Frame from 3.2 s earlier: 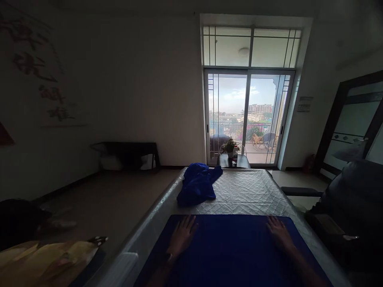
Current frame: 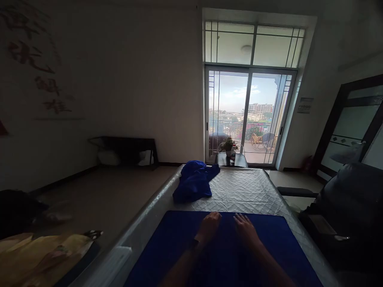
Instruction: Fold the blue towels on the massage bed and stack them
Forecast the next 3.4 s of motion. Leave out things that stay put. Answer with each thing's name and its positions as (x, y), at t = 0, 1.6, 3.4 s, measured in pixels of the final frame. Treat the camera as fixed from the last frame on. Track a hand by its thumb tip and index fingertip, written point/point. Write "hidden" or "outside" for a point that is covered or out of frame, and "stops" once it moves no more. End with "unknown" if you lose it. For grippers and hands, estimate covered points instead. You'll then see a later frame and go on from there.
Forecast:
left hand: (219, 217)/(221, 220) (216, 219)/(218, 219) (230, 221)/(230, 215)
right hand: (237, 224)/(233, 217) (244, 225)/(238, 217) (274, 225)/(276, 216)

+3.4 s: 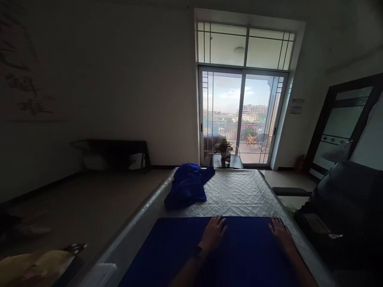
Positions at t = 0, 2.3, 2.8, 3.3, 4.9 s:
left hand: (225, 227)/(226, 220) (221, 234)/(221, 223) unknown
right hand: (271, 227)/(272, 218) (227, 234)/(227, 222) (265, 234)/(264, 226) (267, 240)/(262, 229) unknown

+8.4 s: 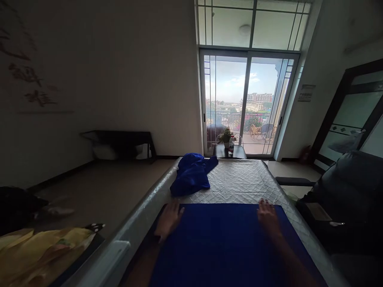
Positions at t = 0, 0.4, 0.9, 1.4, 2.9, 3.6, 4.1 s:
left hand: (184, 209)/(180, 201) (226, 214)/(223, 205) (182, 210)/(180, 203) (191, 207)/(190, 201) unknown
right hand: (255, 211)/(256, 203) (228, 215)/(228, 206) (268, 218)/(270, 211) (263, 213)/(263, 204) (262, 215)/(260, 206) (244, 223)/(244, 213) (265, 232)/(263, 223)

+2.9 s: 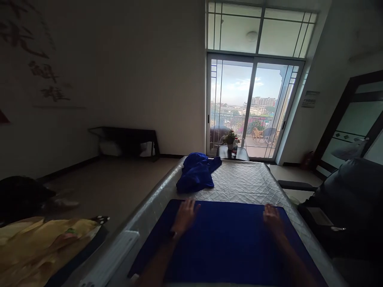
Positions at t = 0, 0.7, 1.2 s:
right hand: (264, 215)/(262, 206) (247, 221)/(247, 212) (268, 231)/(265, 223)

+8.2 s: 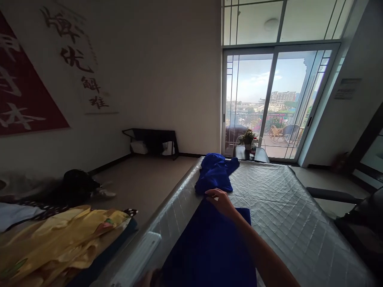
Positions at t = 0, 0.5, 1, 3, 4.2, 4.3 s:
blue towel with white tag: (211, 249) (232, 245) (273, 270) (254, 246) (247, 229) (246, 230)
right hand: (206, 198)/(204, 195) (274, 186)/(272, 183) (324, 204)/(318, 198) outside (294, 258)/(289, 258) (296, 276)/(285, 272)

